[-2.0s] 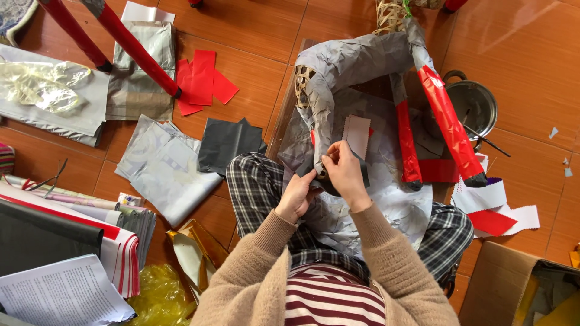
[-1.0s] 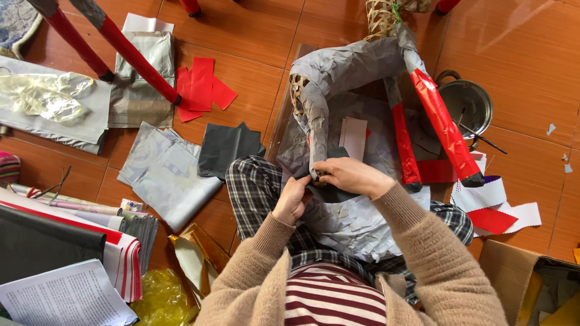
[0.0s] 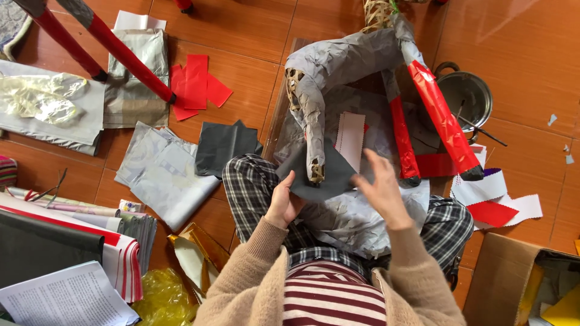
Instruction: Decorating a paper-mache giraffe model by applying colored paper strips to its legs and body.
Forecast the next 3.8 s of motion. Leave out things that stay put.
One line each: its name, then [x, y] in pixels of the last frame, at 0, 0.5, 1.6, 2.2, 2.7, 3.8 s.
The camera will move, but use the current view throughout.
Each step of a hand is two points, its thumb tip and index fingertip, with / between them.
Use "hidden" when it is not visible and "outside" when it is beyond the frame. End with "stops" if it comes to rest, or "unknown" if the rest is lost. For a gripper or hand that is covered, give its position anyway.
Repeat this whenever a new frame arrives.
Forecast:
paper-mache giraffe model: [350, 56] [350, 57] [350, 56] [349, 62] [358, 64] [371, 70]
black paper piece: [322, 177] [308, 171] [322, 171] [332, 177] [323, 176] [326, 177]
left hand: [294, 170]/[306, 172] [313, 180]/[304, 164] [335, 150]/[319, 132] [335, 162]/[325, 153] [334, 163]/[326, 157] [323, 152]/[323, 154]
right hand: [350, 186]/[360, 157] [324, 165]/[325, 167] [327, 151]/[330, 150] [333, 179]/[343, 169] [324, 168]/[332, 155] [333, 174]/[331, 165]

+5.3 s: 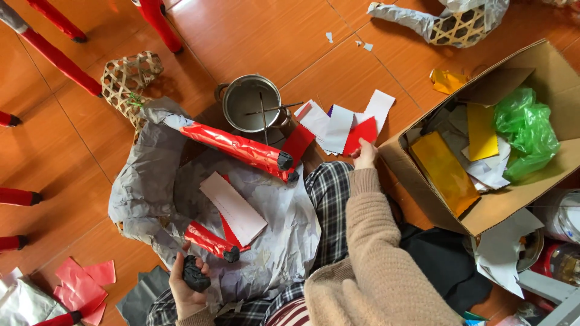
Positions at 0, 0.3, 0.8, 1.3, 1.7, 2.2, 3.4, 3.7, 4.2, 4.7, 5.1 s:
bunch of red, white and purple paper pieces: [340, 129] [313, 121] stops
long white serrated paper strip: hidden hidden hidden hidden hidden [235, 279] [220, 284] [254, 265] [306, 268] [317, 277] [310, 270]
white-backed serrated paper strip bundle: [377, 110] [377, 110] [361, 127] [352, 129] [325, 228] [239, 274] [238, 252] [293, 208] [398, 176] [464, 166] [399, 136]
left hand: [179, 254]/[189, 243] [178, 252]/[190, 242] [178, 255]/[189, 245] [143, 270]/[125, 276] [240, 250]/[251, 238] [245, 272]/[228, 251] [235, 285]/[190, 260] [255, 288]/[246, 265] [278, 283]/[279, 279] [289, 282]/[290, 268] [257, 285]/[259, 277]
right hand: [359, 140]/[362, 139] [332, 137]/[331, 133] [366, 137]/[367, 137] [356, 131]/[359, 131] [336, 203]/[332, 206] [242, 263]/[227, 245] [233, 270]/[235, 276] [287, 204]/[292, 212] [433, 176]/[439, 178] [488, 178]/[491, 172] [433, 142]/[436, 143]

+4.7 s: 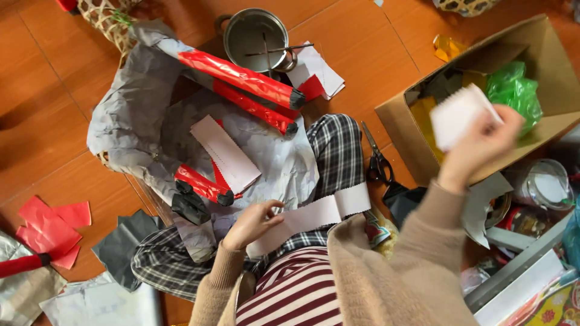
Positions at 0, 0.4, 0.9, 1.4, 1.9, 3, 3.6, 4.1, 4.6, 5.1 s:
long white serrated paper strip: [310, 216] [303, 210] [303, 214] [295, 216] [270, 215] [254, 229] stops
white-backed serrated paper strip bundle: [460, 116] [399, 90] [399, 82] [355, 85] stops
red paper strip with white back: hidden hidden hidden hidden hidden hidden [299, 49] [198, 191] [195, 196] [197, 184]
left hand: [284, 219]/[284, 208] [251, 221]/[253, 214] [254, 215]/[259, 213] [256, 225]/[258, 217] [252, 225]/[252, 214] [211, 242]/[209, 233] [192, 231]/[190, 224] [166, 221]/[178, 215] [175, 215]/[183, 216] [184, 206]/[193, 206]
right hand: [487, 119]/[491, 112] [437, 90]/[440, 90] [424, 85]/[430, 84] [308, 155]/[297, 152] [259, 209]/[256, 211] [222, 65]/[218, 62] [294, 42]/[279, 17] [183, 225]/[156, 228] [201, 185]/[211, 193] [188, 187]/[190, 178]

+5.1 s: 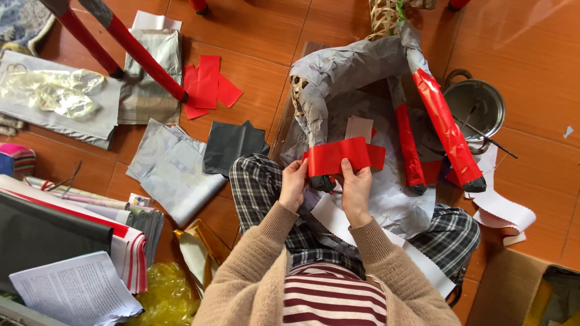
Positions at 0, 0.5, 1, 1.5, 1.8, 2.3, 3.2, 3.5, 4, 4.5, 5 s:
red paper strip with white back: [339, 157] [340, 156] [352, 160] [311, 156] [304, 122] [326, 143] [308, 147] [315, 161] [333, 125] [319, 129] [321, 127]
left hand: [306, 158]/[309, 164] [339, 162]/[324, 147] [335, 169]/[322, 150] [306, 159]/[278, 142] [314, 98]/[300, 92] [338, 147]/[309, 130] [313, 136]/[285, 127] [316, 95]/[295, 74] [331, 129]/[310, 117] [339, 107]/[339, 91] [321, 107]/[320, 109]
right hand: [343, 155]/[349, 151] [340, 157]/[343, 157] [315, 154]/[322, 154] [313, 152]/[321, 147] [308, 161]/[329, 136] [332, 135]/[334, 149] [304, 139]/[306, 132] [313, 142]/[322, 119] [334, 117]/[336, 120] [336, 117]/[330, 110] [446, 138]/[452, 135]

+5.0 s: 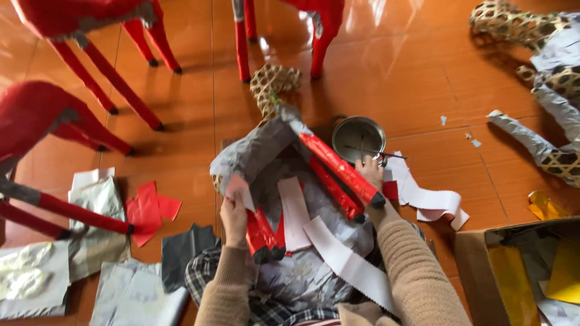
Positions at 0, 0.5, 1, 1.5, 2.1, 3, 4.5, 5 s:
red paper strip with white back: [246, 206] [247, 198] [246, 206] [251, 210] [244, 209] [257, 213] [249, 221] [260, 220]
thin glue brush: [362, 149] [357, 163] [365, 156] [253, 205] [262, 207] [361, 165] stops
left hand: [238, 192]/[240, 193] [236, 190]/[230, 184] [237, 201]/[235, 189] [242, 199]/[237, 186] [240, 205]/[231, 190] [228, 186]/[234, 178] [238, 221]/[225, 218] [231, 201]/[236, 196]
right hand: [356, 168]/[359, 164] [359, 181]/[356, 170] [388, 167]/[381, 159] [277, 217]/[268, 210] [274, 215]/[265, 211] [261, 221]/[273, 225] [229, 199]/[237, 210] [232, 194]/[238, 203]

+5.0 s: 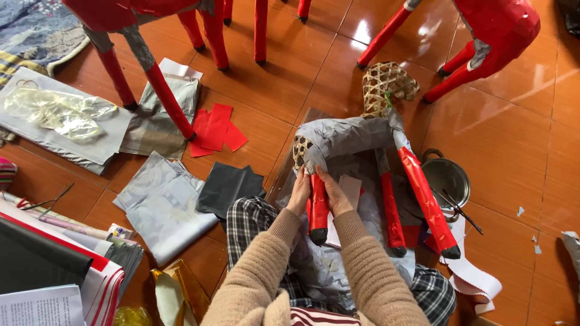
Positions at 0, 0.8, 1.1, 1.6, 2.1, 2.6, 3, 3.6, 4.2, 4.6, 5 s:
paper-mache giraffe model: [349, 135] [350, 135] [347, 133] [361, 103] [295, 86] [278, 88] [277, 89] [267, 92] stops
black paper piece: [318, 235] [318, 235] [318, 235] [347, 238] [308, 240] [295, 239] [293, 234] [284, 236] stops
red paper strip with white back: [318, 197] [317, 197] [318, 196] [352, 184] [316, 186] [297, 194] [295, 188] [289, 187] stops
left hand: [301, 166]/[302, 163] [299, 156]/[301, 158] [289, 160]/[290, 164] [325, 199]/[308, 173] [285, 206]/[248, 159] [263, 193]/[231, 157] [285, 183]/[283, 178] [303, 158]/[282, 135] [296, 164]/[279, 137] [287, 152]/[283, 135] [289, 139]/[285, 130]
right hand: [313, 162]/[310, 172] [312, 161]/[311, 167] [315, 179]/[321, 176] [344, 190]/[348, 161] [327, 173]/[341, 151] [286, 154]/[323, 122] [294, 151]/[324, 125] [291, 158]/[306, 140] [297, 145]/[303, 151] stops

